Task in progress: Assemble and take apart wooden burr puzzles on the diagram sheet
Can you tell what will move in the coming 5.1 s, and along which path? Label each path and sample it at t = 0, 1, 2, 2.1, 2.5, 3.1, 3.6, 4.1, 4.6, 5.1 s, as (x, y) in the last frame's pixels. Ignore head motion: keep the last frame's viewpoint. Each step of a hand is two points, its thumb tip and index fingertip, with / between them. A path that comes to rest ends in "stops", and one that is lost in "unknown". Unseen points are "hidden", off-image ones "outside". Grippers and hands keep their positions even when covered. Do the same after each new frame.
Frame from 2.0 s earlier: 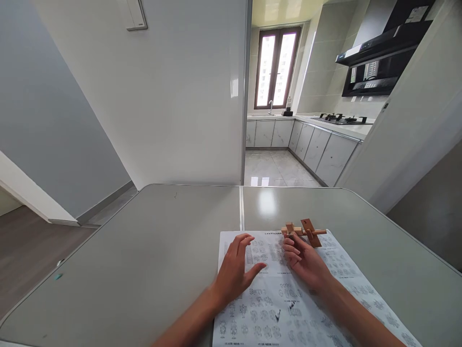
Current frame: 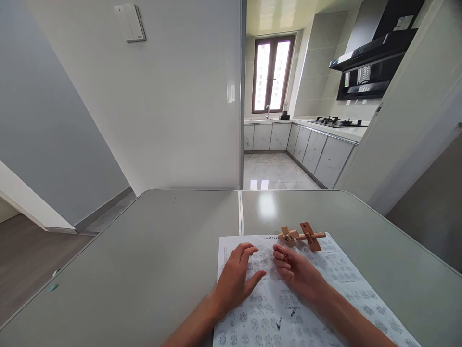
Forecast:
left hand: (262, 274)/(261, 254) (261, 276)/(265, 262) stops
right hand: (278, 245)/(279, 248) (276, 248)/(279, 252) (275, 248)/(279, 253) (275, 248)/(279, 253) (275, 248)/(278, 253) (275, 248)/(278, 255) (275, 249)/(278, 254) (275, 248)/(279, 254) (298, 232)/(299, 246) (309, 231)/(308, 241)

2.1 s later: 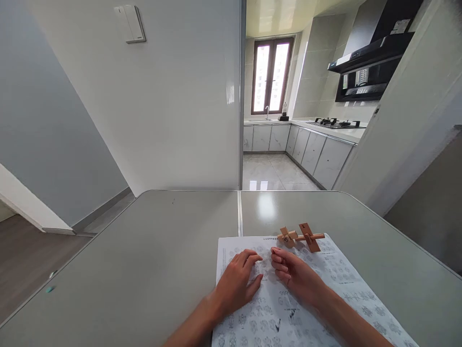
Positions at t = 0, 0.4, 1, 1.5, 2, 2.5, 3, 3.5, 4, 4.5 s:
brown notched wooden slat: (311, 237) (311, 237) (311, 237) (311, 237) (311, 237) (311, 237) (312, 236) (312, 236) (305, 231) (278, 246)
brown notched wooden slat: (310, 238) (310, 238) (310, 238) (310, 238) (310, 238) (310, 238) (309, 234) (307, 234) (305, 231) (278, 245)
brown slotted wooden slat: hidden hidden hidden hidden hidden hidden hidden hidden (308, 228) (281, 237)
right hand: (274, 249)/(278, 254) (274, 250)/(277, 254) (274, 249)/(277, 256) (274, 250)/(277, 256) (274, 249)/(278, 256) (297, 234)/(299, 247) (308, 232)/(308, 242) (305, 230)/(307, 240) (292, 234)/(287, 253) (268, 255)/(279, 280)

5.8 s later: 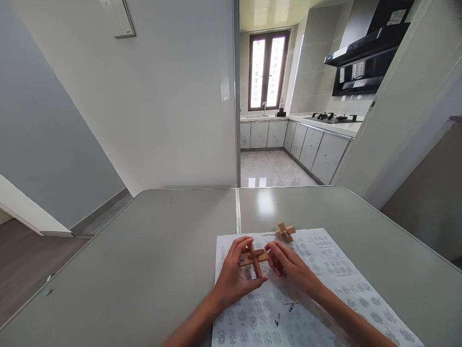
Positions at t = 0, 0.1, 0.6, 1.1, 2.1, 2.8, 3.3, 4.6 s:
brown notched wooden slat: (255, 261) (256, 261) (258, 264) (257, 263) (234, 245) (232, 249) (225, 243) (225, 243)
brown notched wooden slat: (253, 257) (253, 258) (255, 259) (257, 260) (261, 248) (259, 249) (256, 262) (254, 261)
brown slotted wooden slat: (256, 254) (257, 254) (258, 254) (258, 254) (264, 244) (263, 245) (263, 262) (266, 260)
left hand: (266, 281)/(256, 241) (267, 282)/(256, 242) (270, 285)/(258, 243) (269, 285)/(256, 239) (245, 253)/(229, 230) (241, 249)/(230, 233) (259, 265)/(258, 261) (258, 260)/(258, 262)
right hand: (272, 244)/(266, 254) (269, 247)/(265, 255) (266, 252)/(266, 258) (266, 253)/(267, 260) (273, 241)/(272, 249) (273, 243)/(271, 250) (265, 256)/(264, 261) (261, 263)/(259, 261)

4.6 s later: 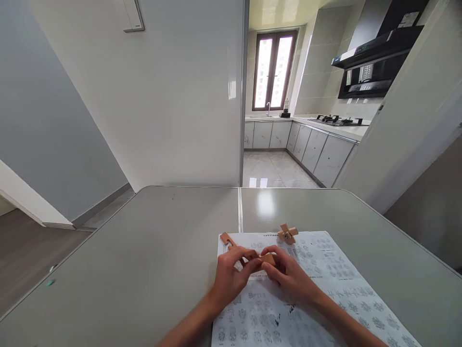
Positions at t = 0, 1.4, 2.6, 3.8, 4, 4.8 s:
brown notched wooden slat: (256, 260) (256, 257) (233, 250) (231, 242) (233, 247) (238, 259)
brown slotted wooden slat: (268, 260) (272, 267) (263, 250) (254, 256) (252, 256) (245, 254)
left hand: (260, 259)/(260, 261) (254, 252)/(255, 260) (231, 232)/(230, 244) (238, 246)/(232, 231) (243, 252)/(235, 233) (255, 271)/(250, 239)
right hand: (262, 262)/(261, 261) (273, 265)/(265, 257) (268, 253)/(260, 246) (262, 259)/(259, 253) (260, 266)/(257, 253) (260, 271)/(254, 261)

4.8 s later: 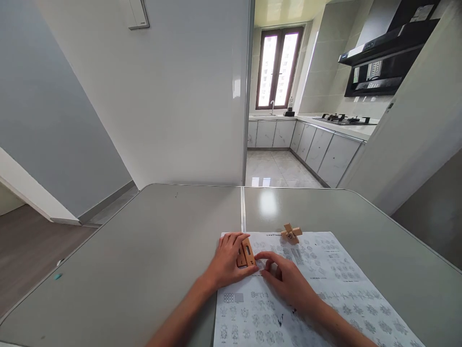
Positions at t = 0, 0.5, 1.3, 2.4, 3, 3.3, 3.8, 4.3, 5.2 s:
brown notched wooden slat: (240, 257) (239, 253) (232, 242) stops
brown slotted wooden slat: (248, 253) (245, 248) (240, 239) stops
left hand: (257, 270)/(253, 238) (253, 260)/(252, 238) (261, 277)/(273, 270) (262, 277)/(270, 270) (262, 277)/(270, 270) (262, 276)/(270, 269) (262, 276)/(271, 270) (262, 276)/(270, 269) (260, 274)/(271, 259)
right hand: (263, 270)/(257, 260) (264, 269)/(258, 261) (265, 269)/(258, 268) (266, 269)/(259, 270) (266, 269)/(260, 270) (267, 269)/(260, 270) (266, 269)/(260, 270) (266, 268)/(260, 270) (280, 245)/(285, 233)

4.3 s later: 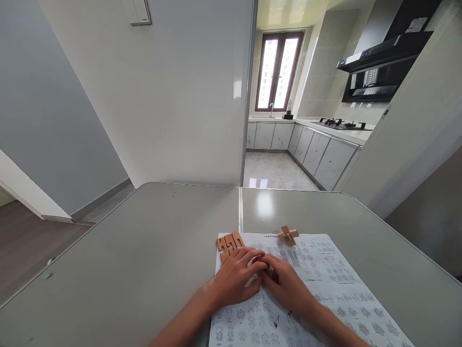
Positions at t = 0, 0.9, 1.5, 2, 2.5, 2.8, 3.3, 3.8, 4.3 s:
light wooden burr puzzle: (289, 236) (289, 236) (287, 234) (282, 239) (264, 249) (260, 261) (259, 260) (259, 263) (260, 266)
left hand: (259, 278)/(267, 271) (257, 276)/(267, 261) (257, 277)/(267, 261) (257, 277)/(268, 261) (260, 271)/(257, 245) (268, 281)/(259, 245) (267, 281)/(259, 251) (270, 286)/(262, 249) (273, 295)/(264, 253)
right hand: (263, 270)/(256, 272) (277, 247)/(282, 235) (277, 247)/(284, 231) (275, 249)/(279, 237) (270, 259)/(270, 256) (271, 272)/(273, 268) (270, 265)/(264, 260) (265, 271)/(260, 275) (265, 274)/(258, 270)

